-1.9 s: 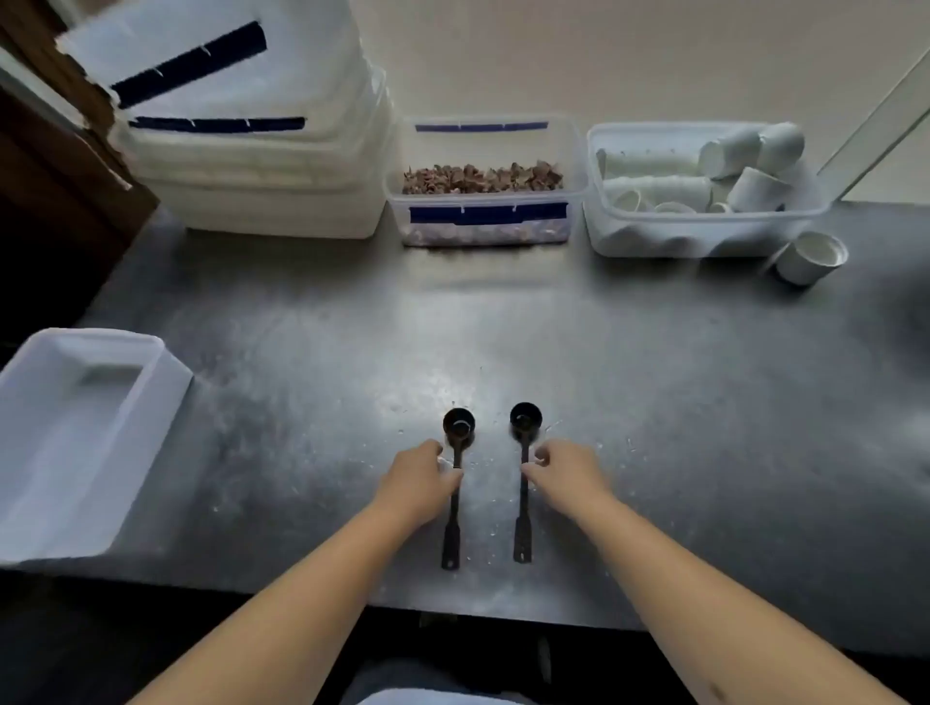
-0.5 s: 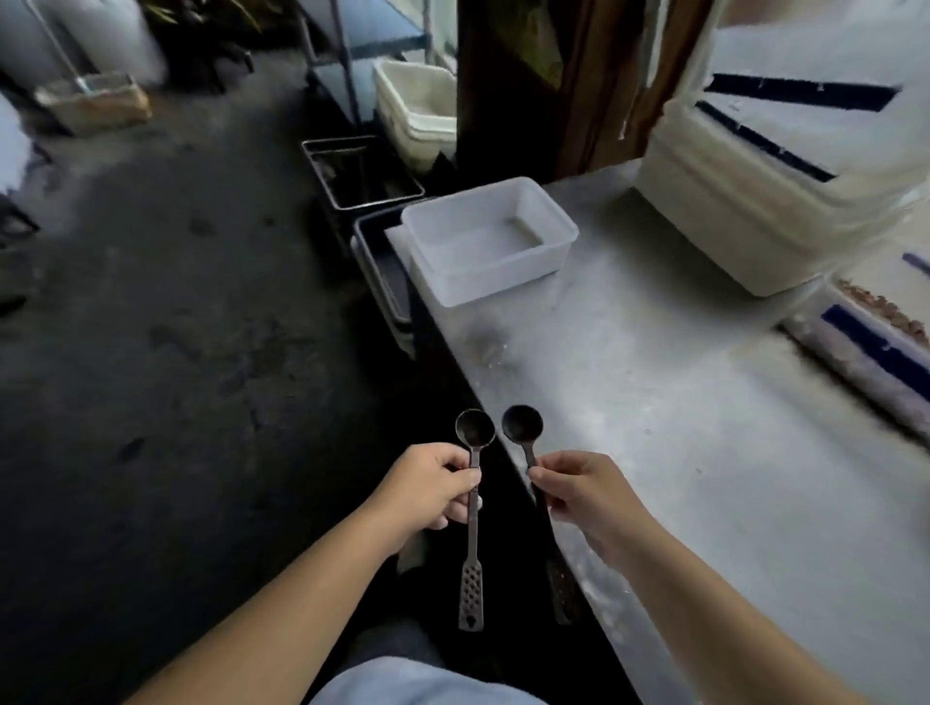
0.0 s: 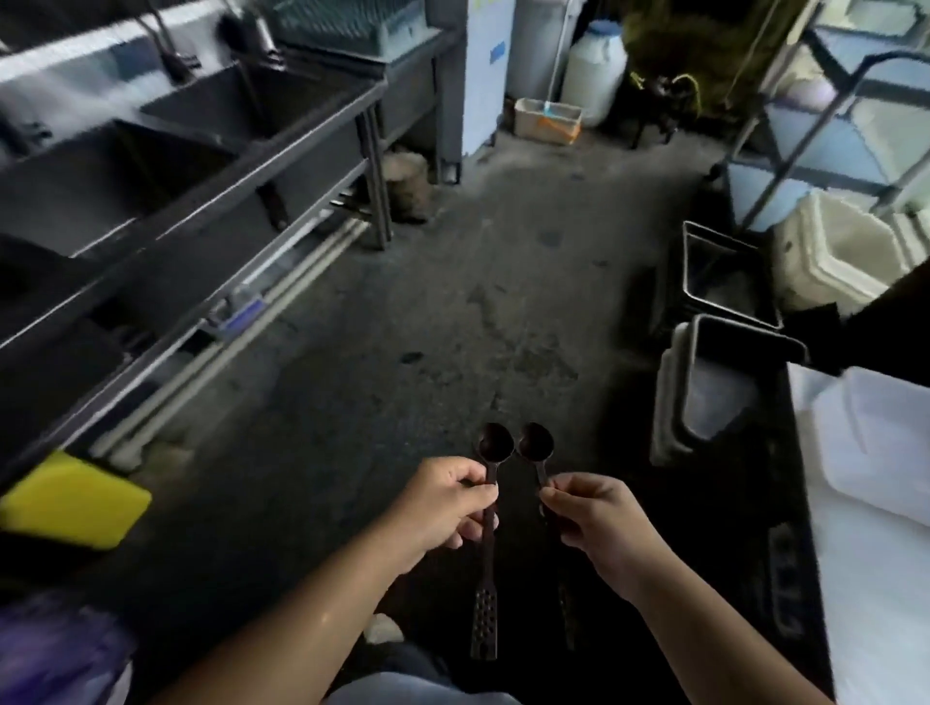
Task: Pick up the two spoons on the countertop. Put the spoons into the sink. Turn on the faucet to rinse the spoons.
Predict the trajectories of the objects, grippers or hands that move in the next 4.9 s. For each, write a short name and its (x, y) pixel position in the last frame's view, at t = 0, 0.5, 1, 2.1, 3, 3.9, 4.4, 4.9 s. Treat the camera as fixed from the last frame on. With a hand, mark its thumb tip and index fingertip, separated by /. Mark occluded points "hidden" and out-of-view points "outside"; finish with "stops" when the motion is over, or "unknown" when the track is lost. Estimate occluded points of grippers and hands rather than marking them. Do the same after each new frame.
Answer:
dark long-handled measuring spoon: (488, 541) (173, 371) (125, 196) outside (133, 220) (134, 235) (32, 94) (32, 94)
dark long-handled measuring spoon: (552, 535) (245, 360) (181, 203) (54, 119) (152, 208) (171, 229) (158, 210) (158, 210)
left hand: (495, 490)/(497, 497) (221, 367)/(223, 369) (163, 241)/(165, 244) (47, 161)/(49, 161) (142, 230)/(141, 237) (133, 249)/(131, 257) (14, 106)/outside (14, 120)/(8, 117)
right hand: (536, 495)/(537, 508) (264, 359)/(264, 371) (196, 234)/(189, 236) (79, 152)/(75, 154) (159, 226)/(159, 227) (178, 231)/(186, 238) (22, 107)/(35, 111) (36, 126)/(44, 134)

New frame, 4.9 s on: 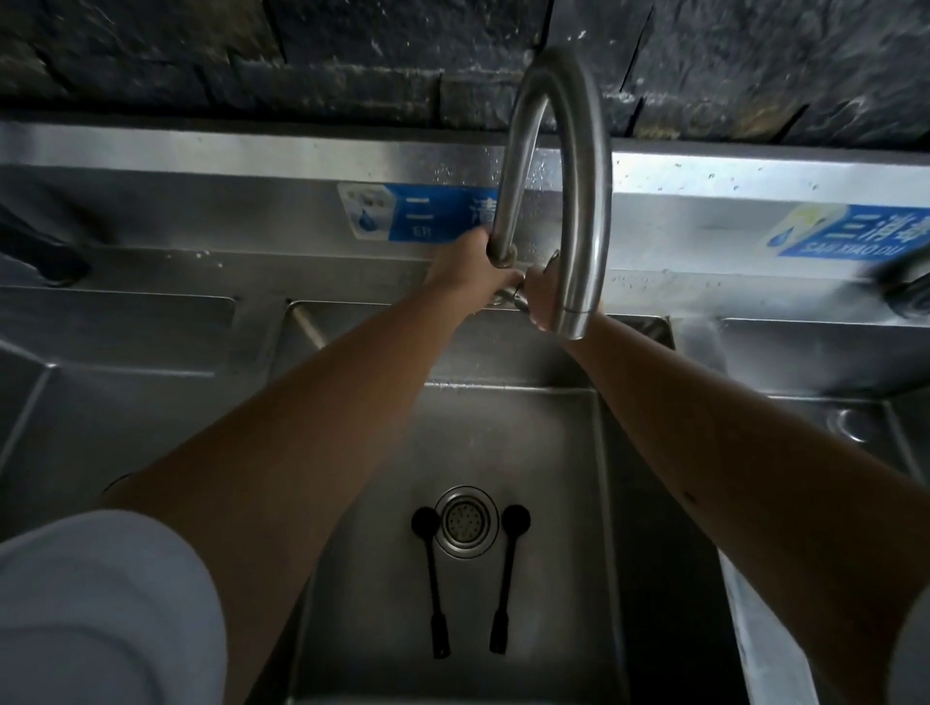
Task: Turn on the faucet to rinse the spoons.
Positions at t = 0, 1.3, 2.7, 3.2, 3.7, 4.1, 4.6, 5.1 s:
dark long-handled measuring spoon: (507, 579) (507, 579) (512, 552) (513, 532) (509, 468) (498, 390) (505, 455) (518, 563)
left hand: (511, 260)/(506, 256) (504, 459)/(494, 444) (503, 488)/(507, 487) (506, 458)/(512, 465) (517, 436)/(530, 446) (499, 366)/(515, 363) (507, 418)/(520, 417) (517, 521)/(521, 523)
right hand: (537, 275)/(539, 277) (508, 467)/(498, 475) (503, 537)/(492, 542) (508, 517)/(491, 522) (507, 462)/(488, 454) (492, 385)/(478, 383) (501, 445)/(483, 448) (502, 556)/(497, 556)

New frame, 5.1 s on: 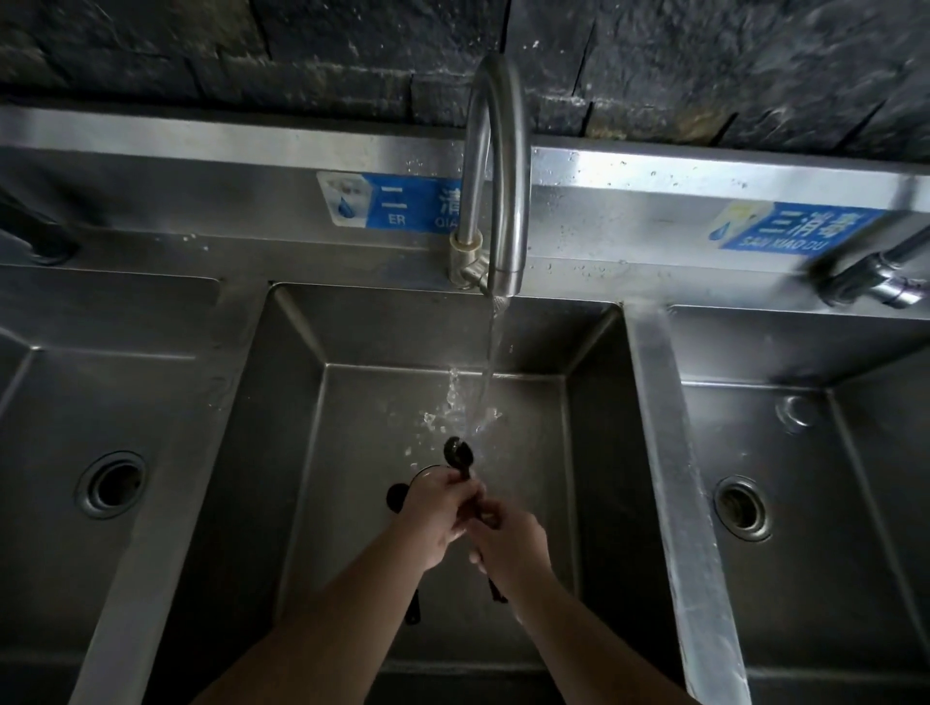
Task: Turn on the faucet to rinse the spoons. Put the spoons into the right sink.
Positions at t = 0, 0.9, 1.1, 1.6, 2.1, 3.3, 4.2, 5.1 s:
dark long-handled measuring spoon: (478, 519) (472, 369) (464, 323) (482, 468) (473, 578) (735, 572) (745, 590) (740, 581)
left hand: (480, 485)/(483, 487) (476, 359)/(479, 332) (475, 313)/(479, 289) (485, 440)/(494, 445) (486, 533)/(487, 537) (715, 550)/(724, 548) (748, 580)/(739, 576) (773, 429)/(724, 419)
right hand: (465, 516)/(460, 516) (469, 378)/(452, 377) (462, 337)/(448, 331) (481, 473)/(463, 462) (468, 576)/(453, 571) (712, 561)/(704, 557) (743, 589)/(733, 588) (737, 455)/(751, 425)

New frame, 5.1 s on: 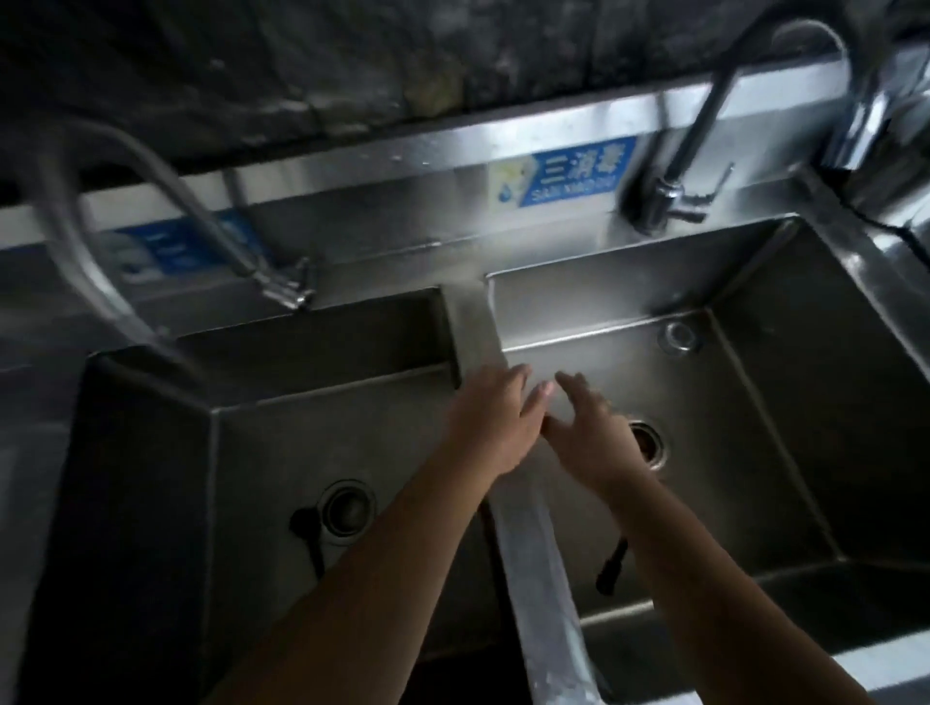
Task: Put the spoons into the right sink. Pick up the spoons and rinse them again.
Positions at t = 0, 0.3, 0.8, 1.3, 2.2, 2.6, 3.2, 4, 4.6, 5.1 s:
dark long-handled measuring spoon: (317, 561) (317, 561) (308, 573) (314, 572) (351, 517) (346, 505) (298, 416) (321, 472) (328, 538) (306, 439)
left hand: (546, 380)/(527, 378) (339, 464)/(340, 456) (308, 569)/(302, 565) (310, 542)/(315, 545) (339, 463)/(342, 457) (328, 454)/(342, 447) (291, 399)/(311, 390) (312, 454)/(324, 445) (326, 510)/(332, 516) (297, 428)/(310, 421)
right hand: (533, 410)/(558, 375) (351, 475)/(368, 442) (316, 573)/(326, 565) (303, 569)/(303, 579) (338, 506)/(333, 518) (330, 495)/(317, 498) (287, 412)/(269, 415) (311, 466)/(298, 472) (317, 537)/(294, 552) (297, 450)/(273, 447)

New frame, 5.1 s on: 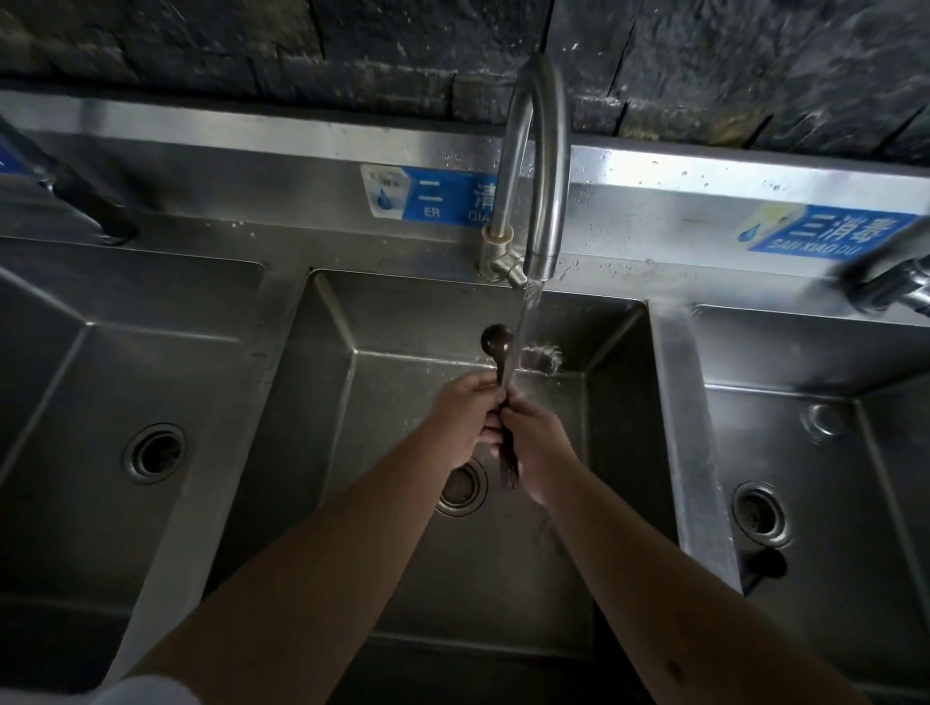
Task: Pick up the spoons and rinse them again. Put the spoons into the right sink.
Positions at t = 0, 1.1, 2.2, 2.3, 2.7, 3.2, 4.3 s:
dark long-handled measuring spoon: (504, 407) (510, 462) (531, 586) (576, 593) (823, 602) (769, 566) (745, 548)
left hand: (501, 394)/(514, 391) (509, 440)/(507, 398) (538, 555)/(547, 548) (585, 558)/(593, 547) (819, 574)/(814, 560) (771, 553)/(769, 554) (786, 522)/(770, 494)
right hand: (502, 415)/(483, 405) (509, 464)/(486, 457) (530, 580)/(521, 579) (575, 581)/(573, 585) (818, 594)/(830, 603) (772, 565)/(786, 577) (788, 532)/(778, 519)

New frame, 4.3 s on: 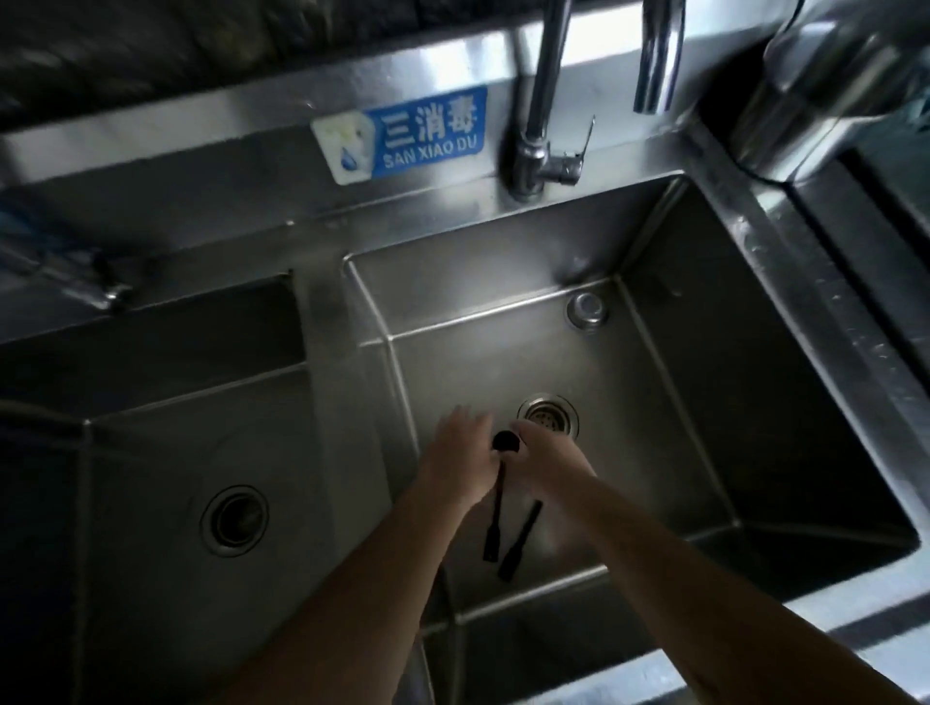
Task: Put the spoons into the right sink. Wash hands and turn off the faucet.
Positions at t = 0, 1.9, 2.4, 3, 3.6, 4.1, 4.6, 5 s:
left hand: (496, 447)/(486, 422) (14, 312)/(12, 235) (44, 335)/(33, 241) (49, 349)/(33, 248) outside outside (29, 696)/(33, 546) (373, 613)/(372, 494)

